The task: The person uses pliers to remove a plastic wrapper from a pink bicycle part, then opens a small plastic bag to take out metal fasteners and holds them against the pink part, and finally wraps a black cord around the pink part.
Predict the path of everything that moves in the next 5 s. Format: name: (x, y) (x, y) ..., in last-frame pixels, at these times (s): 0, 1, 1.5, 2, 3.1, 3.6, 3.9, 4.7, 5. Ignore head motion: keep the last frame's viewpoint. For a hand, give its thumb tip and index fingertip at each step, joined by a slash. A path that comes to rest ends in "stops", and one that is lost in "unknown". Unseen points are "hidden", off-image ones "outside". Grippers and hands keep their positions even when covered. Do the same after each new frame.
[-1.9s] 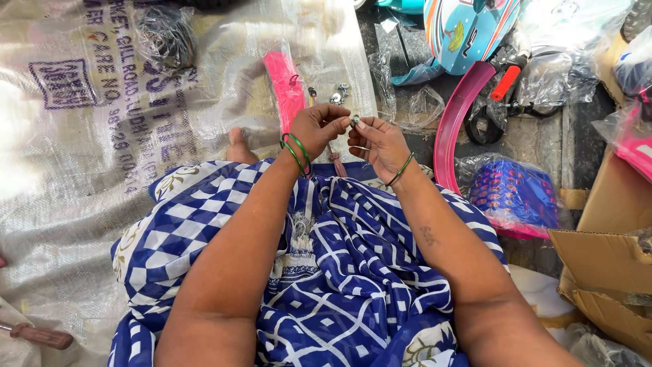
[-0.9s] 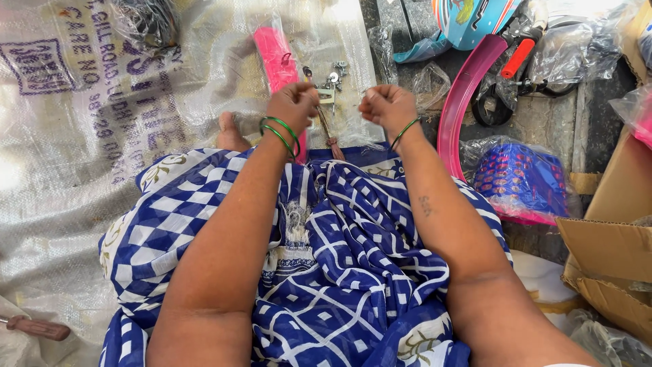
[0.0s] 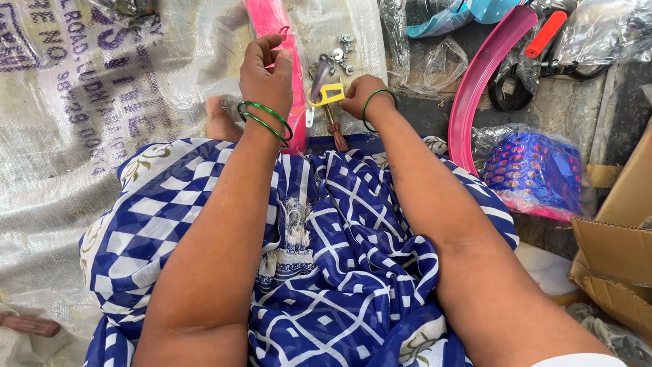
small metal bolt: hidden hidden (353, 73) (346, 78) (344, 77) (342, 79) (342, 80) (340, 79) (338, 74)
yellow reflector with metal bracket: (328, 94) (330, 128) stops
left hand: (284, 54)/(280, 40) (293, 53)/(289, 39) (346, 79)/(346, 79) (341, 81)/(341, 83) (336, 79)/(337, 83) (335, 78)/(336, 81) (336, 79)/(336, 82) (333, 76)/(333, 79) (331, 74)/(333, 78)
right hand: (344, 105)/(351, 104) (317, 65)/(319, 61) (359, 79)/(354, 69) (351, 81)/(349, 77) (356, 73)/(348, 71) (348, 82)/(347, 72) (347, 75)/(343, 76) (349, 74)/(344, 76) (358, 75)/(348, 69)

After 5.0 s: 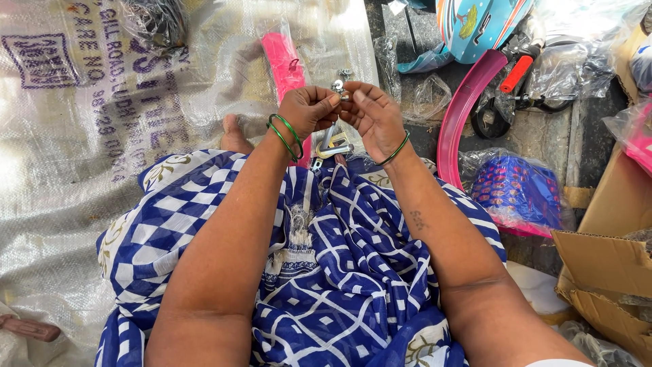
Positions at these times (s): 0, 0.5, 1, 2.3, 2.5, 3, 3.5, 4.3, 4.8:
small metal bolt: (342, 96) (343, 99) (348, 90) (341, 100) (338, 98) (341, 103) (348, 104) (339, 109) (341, 108)
left hand: (336, 96)/(338, 100) (336, 97)/(339, 103) (306, 58)/(309, 64) outside outside outside (18, 103)/outside (332, 109)/(337, 116) (331, 105)/(334, 111)
right hand: (360, 96)/(351, 91) (345, 102)/(345, 94) (359, 89)/(353, 92) (349, 96)/(342, 101) (346, 97)/(340, 100) (351, 101)/(343, 104) (358, 102)/(351, 101) (345, 115)/(345, 102) (349, 115)/(347, 95)

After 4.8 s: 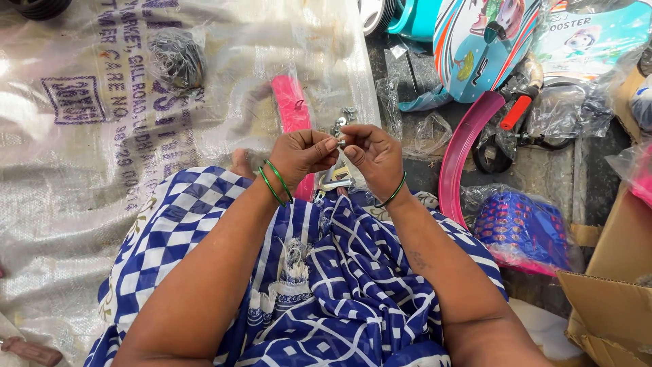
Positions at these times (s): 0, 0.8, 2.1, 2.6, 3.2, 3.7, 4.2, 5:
small metal bolt: (340, 143) (335, 143) (328, 139) (330, 139) (365, 119) hidden hidden (341, 131)
left hand: (331, 140)/(334, 144) (327, 138)/(330, 145) (321, 135)/(330, 137) (321, 131)/(332, 137) (303, 126)/(307, 123) (306, 167)/(290, 159) (296, 161)/(262, 135) (334, 163)/(330, 162)
right hand: (347, 150)/(345, 131) (341, 149)/(341, 139) (333, 141)/(329, 135) (334, 140)/(334, 134) (371, 122)/(369, 117) (326, 158)/(326, 151) (325, 154)/(325, 152) (345, 133)/(347, 131)

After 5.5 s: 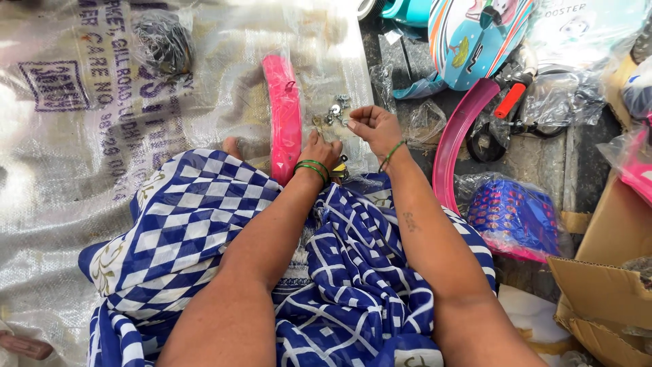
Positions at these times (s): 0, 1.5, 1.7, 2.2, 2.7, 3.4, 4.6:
pink mudguard in clear plastic wrapper: (286, 116) (286, 116) (286, 116) (286, 116) (286, 116) (289, 120) (323, 98)
left hand: (332, 152)/(330, 147) (353, 121)/(345, 93) (354, 123)/(346, 93) (355, 118)/(350, 94) (350, 121)/(349, 89) (294, 156)/(284, 156) (329, 130)/(333, 119)
right hand: (349, 125)/(352, 116) (358, 119)/(367, 111) (359, 119)/(360, 114) (360, 120)/(361, 114) (357, 123)/(352, 118) (344, 132)/(341, 133) (342, 129)/(346, 126)

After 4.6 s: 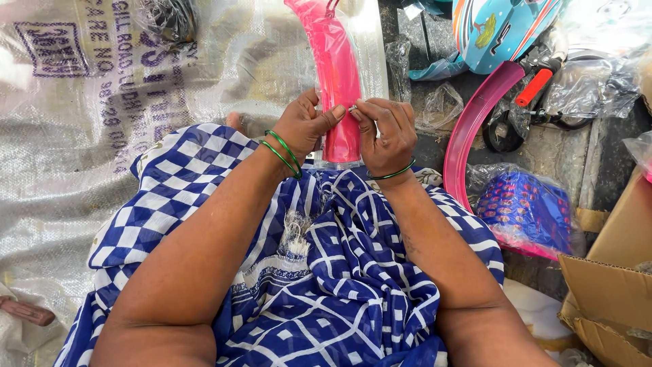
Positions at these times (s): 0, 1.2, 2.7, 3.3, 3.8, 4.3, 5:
left hand: (342, 108)/(346, 97) (348, 110)/(344, 92) (346, 112)/(345, 100) (352, 110)/(353, 96) (353, 114)/(350, 114) (351, 113)/(353, 111) (345, 108)/(346, 102)

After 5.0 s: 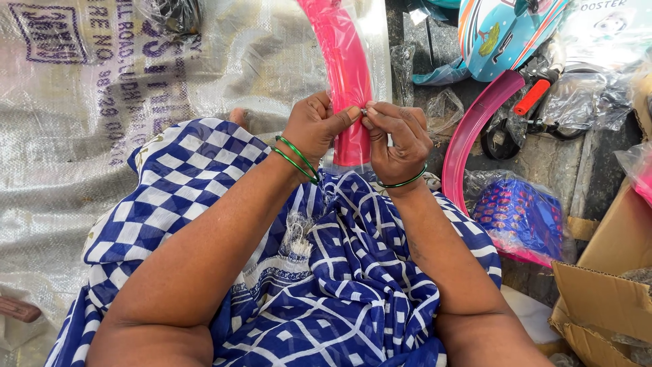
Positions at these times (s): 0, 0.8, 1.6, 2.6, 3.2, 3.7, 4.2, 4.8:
pink mudguard in clear plastic wrapper: (346, 67) (329, 65) (330, 85) (370, 116) (379, 114) (381, 118) (377, 120) (384, 115)
small metal bolt: (365, 111) (356, 107) (346, 106) hidden hidden hidden hidden hidden
left hand: (355, 110)/(356, 103) (350, 111)/(347, 107) (337, 105)/(339, 105) (347, 87)/(361, 138) (367, 106)/(367, 88) (379, 102)/(375, 82) (369, 107)/(374, 91) (381, 90)/(373, 86)
right hand: (366, 116)/(369, 113) (357, 113)/(358, 108) (336, 163)/(353, 99) (398, 108)/(388, 99) (400, 95)/(393, 88) (393, 102)/(395, 92) (389, 102)/(393, 90) (397, 91)/(392, 89)

